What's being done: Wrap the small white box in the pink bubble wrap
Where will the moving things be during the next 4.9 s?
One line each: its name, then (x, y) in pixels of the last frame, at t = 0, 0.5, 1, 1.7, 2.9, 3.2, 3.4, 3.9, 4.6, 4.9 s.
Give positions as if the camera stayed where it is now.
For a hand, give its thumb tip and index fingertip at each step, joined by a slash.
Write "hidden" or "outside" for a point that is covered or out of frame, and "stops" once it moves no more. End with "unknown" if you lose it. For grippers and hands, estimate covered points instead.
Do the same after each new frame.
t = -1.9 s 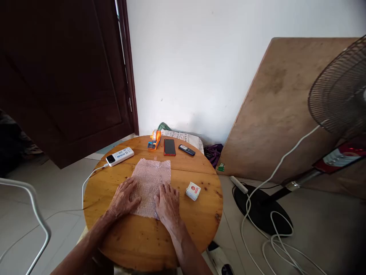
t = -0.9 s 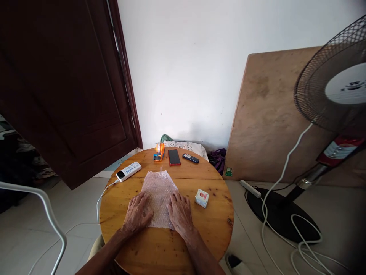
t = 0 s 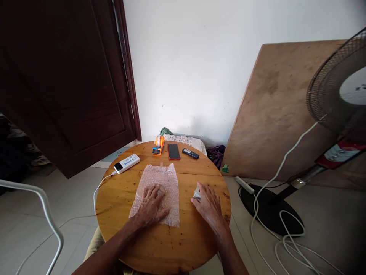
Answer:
small white box with red logo: (198, 194) (160, 184) (158, 189) stops
left hand: (167, 210)/(166, 192) (164, 214)/(164, 190) (156, 218)/(153, 195) (150, 212)/(148, 189) (149, 208)/(147, 189) (148, 207)/(146, 189) (148, 206)/(145, 189) (150, 205)/(146, 189) (147, 209)/(146, 190) (149, 212)/(147, 191)
right hand: (198, 196)/(196, 182) (160, 186)/(156, 174) (163, 196)/(160, 180) (161, 197)/(157, 185) (157, 194)/(156, 182) (157, 194)/(156, 182) (157, 194)/(156, 182) (158, 194)/(157, 181) (159, 197)/(156, 182) (161, 197)/(157, 183)

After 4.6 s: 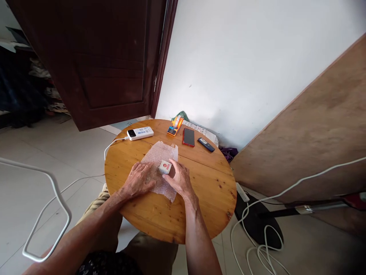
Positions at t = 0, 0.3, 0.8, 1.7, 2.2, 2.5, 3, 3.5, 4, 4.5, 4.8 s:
left hand: (153, 181)/(155, 164) (153, 184)/(156, 165) (154, 186)/(156, 167) (155, 187)/(157, 166) (153, 181)/(154, 166) (149, 177)/(153, 165) (146, 190)/(152, 189) (150, 186)/(155, 185) (159, 196)/(164, 189) (146, 190)/(152, 189) (151, 188)/(151, 192)
right hand: (166, 175)/(168, 160) (168, 175)/(168, 162) (170, 177)/(174, 162) (168, 173)/(169, 165) (170, 173)/(170, 163) (171, 174)/(172, 162) (177, 172)/(174, 164) (174, 172)/(175, 162) (167, 174)/(166, 163) (181, 169)/(180, 167) (170, 200)/(168, 191)

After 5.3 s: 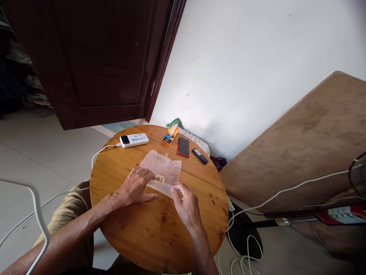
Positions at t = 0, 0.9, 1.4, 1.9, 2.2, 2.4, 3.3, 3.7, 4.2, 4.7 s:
left hand: (154, 192)/(154, 181) (157, 178)/(157, 179) (158, 177)/(159, 173) (153, 175)/(156, 167) (146, 173)/(150, 166) (145, 170)/(143, 164) (157, 175)/(156, 176) (152, 185)/(163, 178) (158, 188)/(163, 185) (161, 185)/(164, 185)
right hand: (175, 188)/(171, 189) (171, 183)/(177, 191) (160, 185)/(159, 178) (158, 185)/(158, 181) (158, 184)/(159, 181) (158, 185)/(158, 181) (157, 185)/(155, 177) (158, 185)/(160, 173) (173, 184)/(174, 170) (172, 181)/(175, 175)

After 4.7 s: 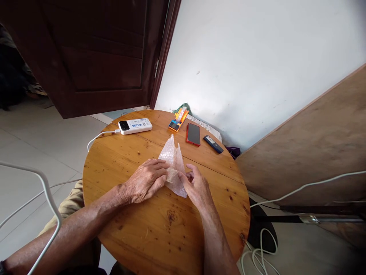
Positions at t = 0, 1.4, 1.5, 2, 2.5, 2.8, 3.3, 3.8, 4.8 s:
pink bubble wrap sheet: (173, 167) (171, 164) (171, 165) (171, 167) (170, 170) (169, 171) (169, 171) (171, 167) (170, 188)
left hand: (167, 178)/(170, 178) (169, 178)/(174, 170) (167, 178)/(173, 165) (166, 178)/(171, 163) (169, 184)/(173, 170) (167, 184)/(173, 175) (168, 184)/(176, 179) (169, 184)/(175, 181) (166, 185)/(168, 182)
right hand: (180, 173)/(184, 166) (174, 175)/(174, 160) (172, 179)/(173, 160) (174, 180)/(173, 159) (180, 176)/(180, 158) (182, 173)/(182, 160) (183, 169)/(183, 160) (172, 157)/(175, 157) (169, 199)/(167, 180)

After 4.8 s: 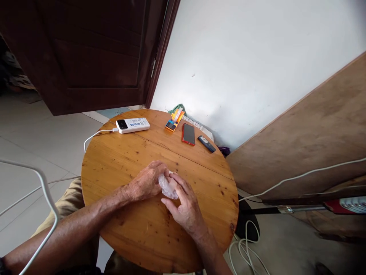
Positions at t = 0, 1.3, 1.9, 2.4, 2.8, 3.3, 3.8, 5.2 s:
small white box with red logo: hidden (164, 177) (163, 183) (162, 183) (162, 185) hidden hidden (168, 174)
pink bubble wrap sheet: (168, 185) (164, 177) (162, 183) (162, 183) (161, 185) (159, 184) (161, 181) (167, 174)
left hand: (165, 182)/(166, 179) (164, 180)/(166, 174) (166, 181)/(165, 179) (165, 180)/(165, 176) (163, 177)/(164, 176) (162, 174)/(164, 174) (161, 171)/(163, 172) (159, 163)/(159, 161)
right hand: (167, 195)/(166, 177) (164, 183)/(165, 168) (169, 171)/(166, 172) (170, 171)/(165, 172) (170, 178)/(161, 174) (170, 183)/(162, 178) (166, 186)/(159, 182) (169, 182)/(175, 162)

